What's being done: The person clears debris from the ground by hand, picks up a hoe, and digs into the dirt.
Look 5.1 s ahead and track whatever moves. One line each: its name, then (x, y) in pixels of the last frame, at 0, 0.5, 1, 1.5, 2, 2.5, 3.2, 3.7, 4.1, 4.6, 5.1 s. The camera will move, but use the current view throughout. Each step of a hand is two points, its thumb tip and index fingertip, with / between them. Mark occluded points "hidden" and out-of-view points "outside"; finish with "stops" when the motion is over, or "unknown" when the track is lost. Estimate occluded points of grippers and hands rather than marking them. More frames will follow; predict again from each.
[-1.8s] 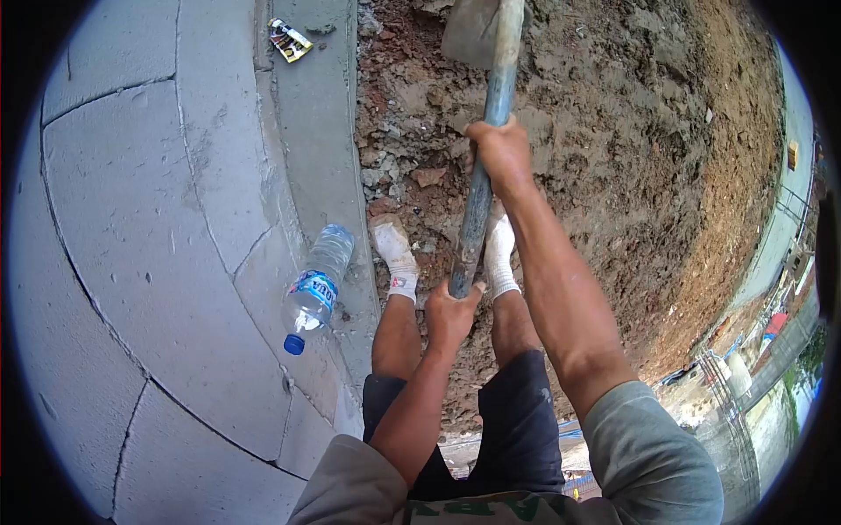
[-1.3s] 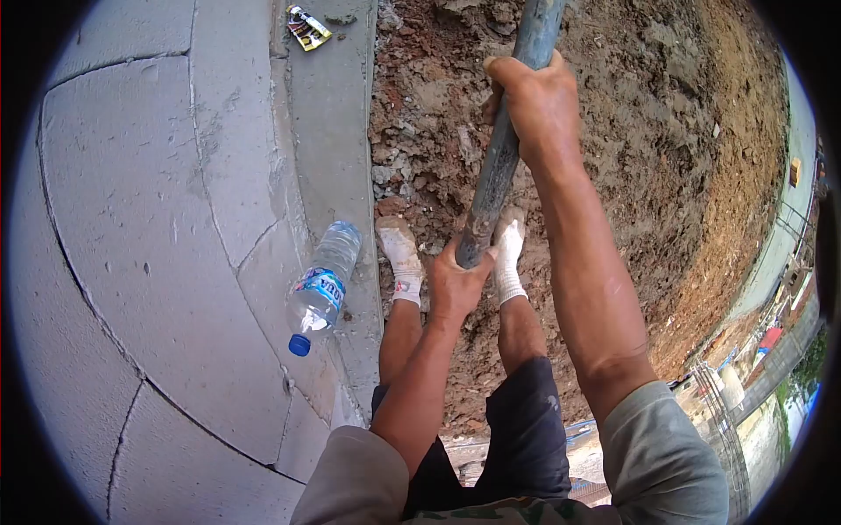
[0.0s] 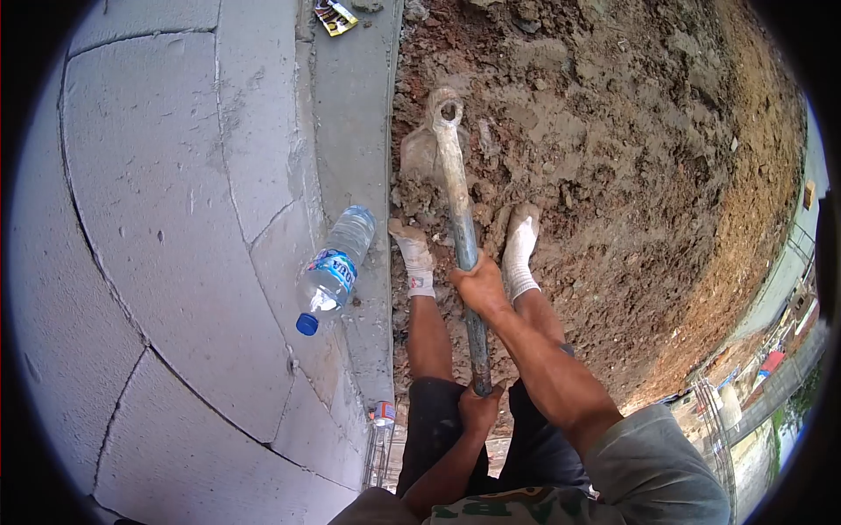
hoe with blue-grey metal handle: (461, 217) (536, 124) (493, 319) (437, 231) (453, 321) (487, 290) (478, 323) (454, 321) (604, 271) (568, 258) (578, 200)
left hand: (501, 385)/(493, 391) (528, 317)/(510, 310) (431, 425)/(419, 417) (419, 352)/(411, 349) (431, 423)/(422, 416) (427, 383)/(414, 376) (433, 415)/(423, 407) (434, 428)/(425, 420) (511, 366)/(503, 354) (548, 395)/(537, 398) (572, 349)/(559, 341)
right hand: (456, 272)/(462, 260) (508, 165)/(515, 162) (458, 343)/(459, 344) (413, 246)/(414, 245) (424, 365)/(431, 355) (460, 302)/(459, 303) (444, 368)/(450, 360) (433, 361)/(437, 354) (559, 303)/(569, 302) (549, 300)/(554, 288) (560, 228)/(564, 225)

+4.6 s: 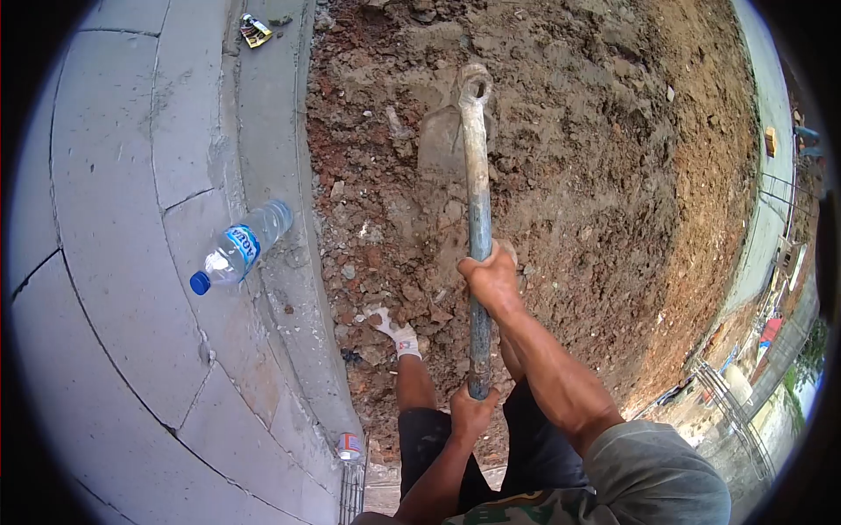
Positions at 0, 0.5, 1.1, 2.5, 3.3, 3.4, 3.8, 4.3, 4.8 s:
hoe with blue-grey metal handle: (480, 203) (474, 137) (466, 76) (493, 185) (438, 295) (455, 327) (617, 229) (610, 247) (523, 294)
left hand: (498, 380)/(486, 387) (511, 312)/(495, 308) (512, 244)/(504, 252) (472, 351)/(460, 349) (455, 428)/(445, 428) (459, 451)/(451, 446) (528, 356)/(517, 343) (542, 379)/(530, 371) (501, 429)/(489, 426)
right hand: (463, 250)/(471, 240) (463, 173)/(471, 174) (456, 108)/(466, 110) (461, 236)/(472, 234) (422, 329)/(428, 327) (436, 367)/(440, 358) (583, 244)/(586, 247) (584, 277)/(587, 277) (507, 334)/(511, 331)

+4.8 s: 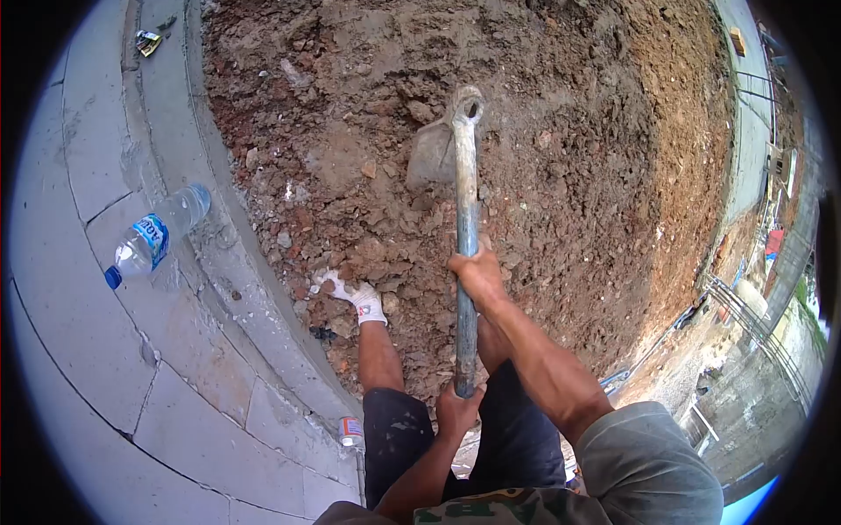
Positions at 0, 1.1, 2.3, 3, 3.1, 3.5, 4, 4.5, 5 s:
hoe with blue-grey metal handle: (468, 213) (475, 80) (434, 265) (385, 230) (382, 275) (471, 171) (417, 234) (430, 237) (419, 271)
left hand: (483, 387)/(469, 385) (445, 289)/(431, 283) (454, 409)/(443, 405) (374, 391)/(366, 383) (372, 427)/(364, 418) (392, 331)/(380, 317) (397, 388)/(385, 380) (420, 384)/(399, 376) (401, 388)/(387, 378)
right hand: (452, 263)/(458, 260) (440, 120)/(450, 120) (417, 303)/(424, 298) (359, 266)/(368, 268) (355, 312)/(364, 311) (422, 200)/(436, 201) (408, 252)/(409, 258) (412, 236)/(416, 239) (406, 267)/(409, 269)

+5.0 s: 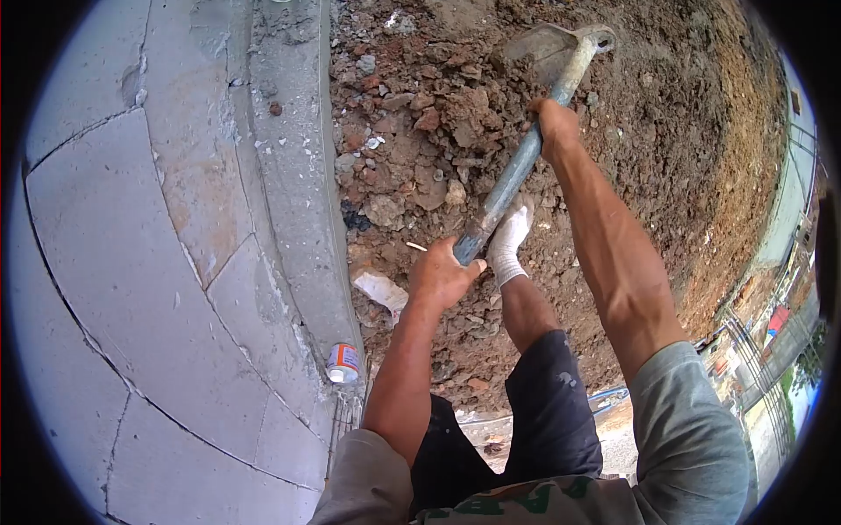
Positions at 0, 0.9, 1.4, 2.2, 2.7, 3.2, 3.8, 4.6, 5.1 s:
hoe with blue-grey metal handle: (560, 96) (579, 111) (438, 157) (636, 169) (662, 161) (665, 166) (666, 162) (673, 124) (665, 100)
left hand: (482, 267)/(459, 253) (446, 265)/(431, 247) (359, 332)/(347, 318) (562, 345)/(539, 323) (501, 285)/(483, 279) (455, 261)/(446, 258) (510, 221)/(497, 222) (287, 154)/(288, 166) (360, 82)/(359, 105)
right hand: (530, 105)/(531, 111) (539, 113)/(545, 114) (404, 177)/(405, 184) (618, 174)/(616, 184) (646, 163)/(645, 171) (645, 170)/(644, 176) (646, 169)/(644, 174) (666, 115)/(663, 123) (645, 82)/(645, 91)

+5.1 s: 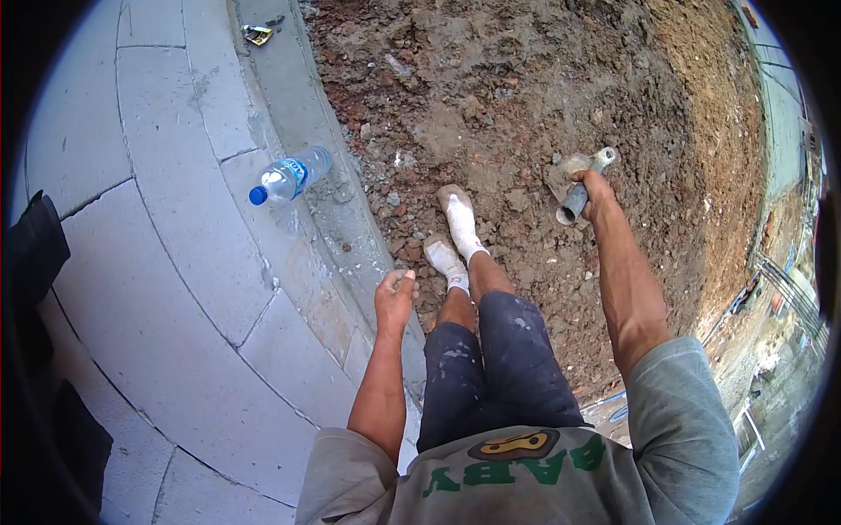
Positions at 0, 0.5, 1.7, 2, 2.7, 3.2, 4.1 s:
hoe with blue-grey metal handle: (587, 179) (607, 188) (607, 182) (606, 177) (612, 198) (614, 215) (635, 296)
left hand: (410, 273)/(412, 277) (385, 242)/(386, 248) (386, 223)/(385, 230) (381, 233)/(381, 241) (432, 273)/(431, 278) (441, 278)/(439, 283) (473, 213)/(466, 219)
right hand: (569, 173)/(573, 176) (601, 215)/(601, 218) (597, 205)/(598, 209) (594, 197)/(596, 199) (599, 216)/(601, 218) (598, 231)/(594, 233) (636, 344)/(633, 342)

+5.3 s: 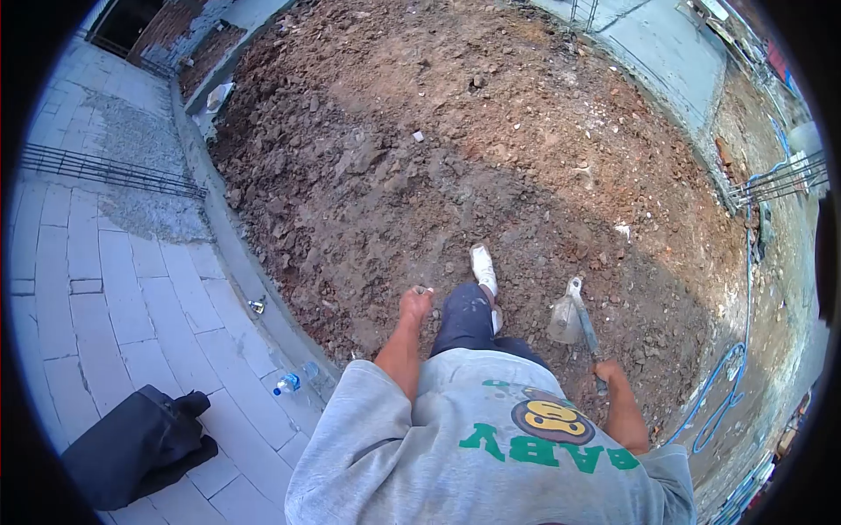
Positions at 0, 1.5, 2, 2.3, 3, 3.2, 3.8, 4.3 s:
hoe with blue-grey metal handle: (586, 325) (434, 169) (479, 190) (487, 194) (425, 157) (414, 160) (371, 153) (300, 110)
left hand: (432, 289)/(426, 293) (305, 270)/(308, 277) (300, 269)/(305, 275) (310, 264)/(313, 273) (295, 263)/(298, 271) (297, 271)/(300, 279) (153, 145)/(164, 144) (65, 128)/(70, 118)
right hand: (588, 370)/(598, 369) (459, 196)/(473, 195) (493, 198)/(503, 198) (502, 210)/(508, 215) (446, 176)/(460, 176) (435, 178)/(448, 177) (377, 161)/(390, 159) (307, 121)/(322, 119)

